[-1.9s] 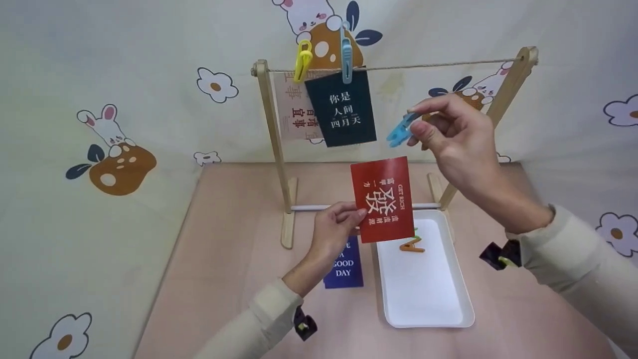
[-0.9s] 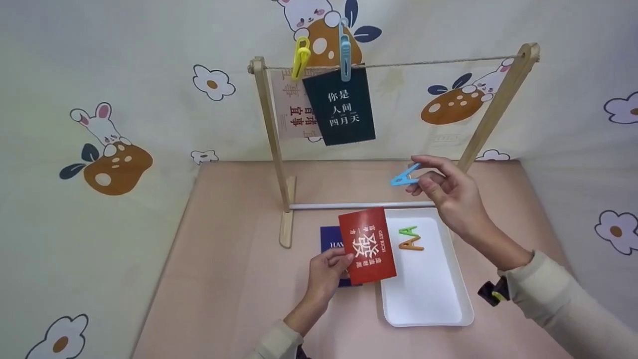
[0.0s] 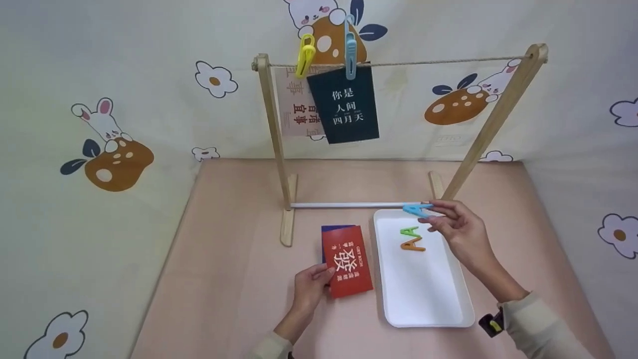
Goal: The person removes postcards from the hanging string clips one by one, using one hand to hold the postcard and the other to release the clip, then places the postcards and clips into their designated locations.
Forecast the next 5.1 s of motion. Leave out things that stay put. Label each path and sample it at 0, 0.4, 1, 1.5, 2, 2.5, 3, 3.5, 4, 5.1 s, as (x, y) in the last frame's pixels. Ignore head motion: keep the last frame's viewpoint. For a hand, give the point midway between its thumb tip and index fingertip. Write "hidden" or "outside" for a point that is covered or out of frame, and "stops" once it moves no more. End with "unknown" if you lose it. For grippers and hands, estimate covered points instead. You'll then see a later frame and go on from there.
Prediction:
small bright blue clip: (418, 210) (414, 232) (416, 257) (413, 260) stops
left hand: (329, 270) (325, 273) (321, 272) (318, 266) (319, 269) (320, 272) (316, 272) (314, 270) (310, 254) (319, 206)
right hand: (424, 214) (419, 236) (417, 258) (418, 263) (418, 267) (418, 266) (417, 263) (416, 267) (417, 260) (417, 219)

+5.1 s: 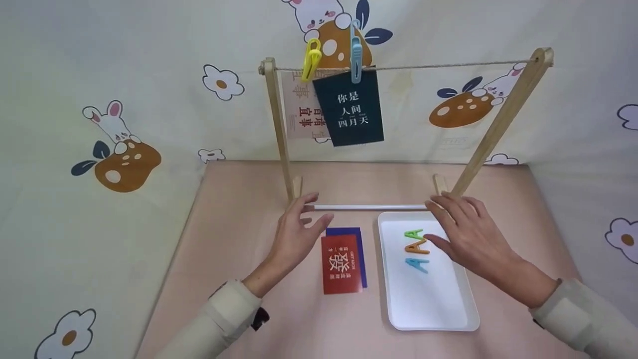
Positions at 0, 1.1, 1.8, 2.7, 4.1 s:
dark green postcard: (350, 108) (350, 108) (350, 108) (350, 107) (359, 119)
left hand: (323, 208) (321, 149) (321, 129) (331, 127) (336, 144)
right hand: (421, 222) (401, 159) (386, 90) (351, 50) (353, 42)

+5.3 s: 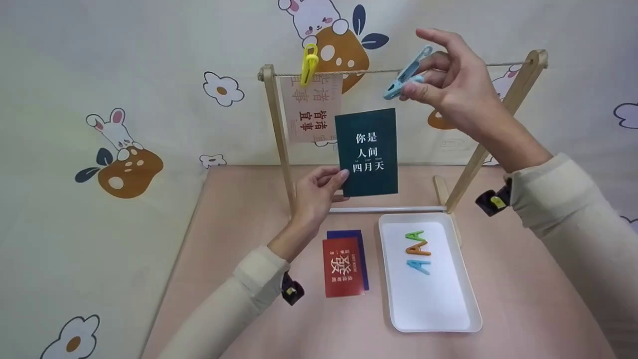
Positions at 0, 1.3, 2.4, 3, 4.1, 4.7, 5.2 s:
dark green postcard: (367, 153) (367, 199) (347, 252) (347, 260) stops
large pale blue clip: (408, 76) (416, 187) (419, 257) (420, 277) stops
left hand: (342, 174) (345, 215) (328, 264) (329, 273) (320, 275) (321, 261) (322, 245)
right hand: (406, 68) (413, 191) (415, 260) (419, 283) (418, 283) (415, 275) (402, 263)

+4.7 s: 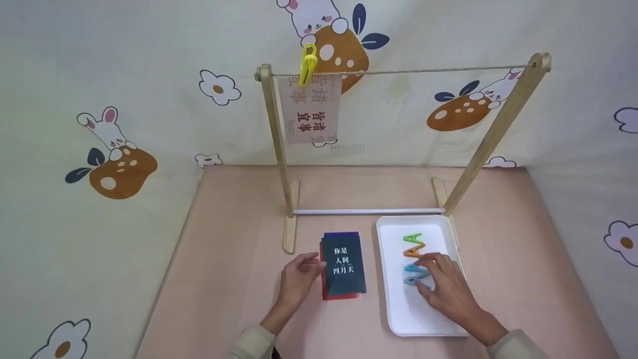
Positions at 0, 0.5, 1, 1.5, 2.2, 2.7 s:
left hand: (318, 263) (319, 248) (314, 207) (317, 181) (319, 154) (315, 142)
right hand: (413, 278) (401, 266) (386, 235) (370, 192) (340, 123) (315, 69)

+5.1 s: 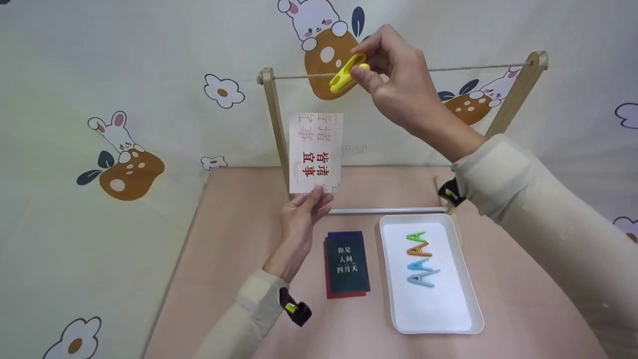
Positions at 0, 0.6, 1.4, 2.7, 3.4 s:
pale pink postcard: (316, 153) (321, 184) (328, 221) (335, 266) (341, 268)
yellow clip: (347, 75) (372, 112) (395, 183) (420, 273) (421, 290)
left hand: (319, 190) (322, 218) (328, 254) (336, 292) (343, 295)
right hand: (350, 64) (375, 110) (396, 187) (421, 276) (424, 294)

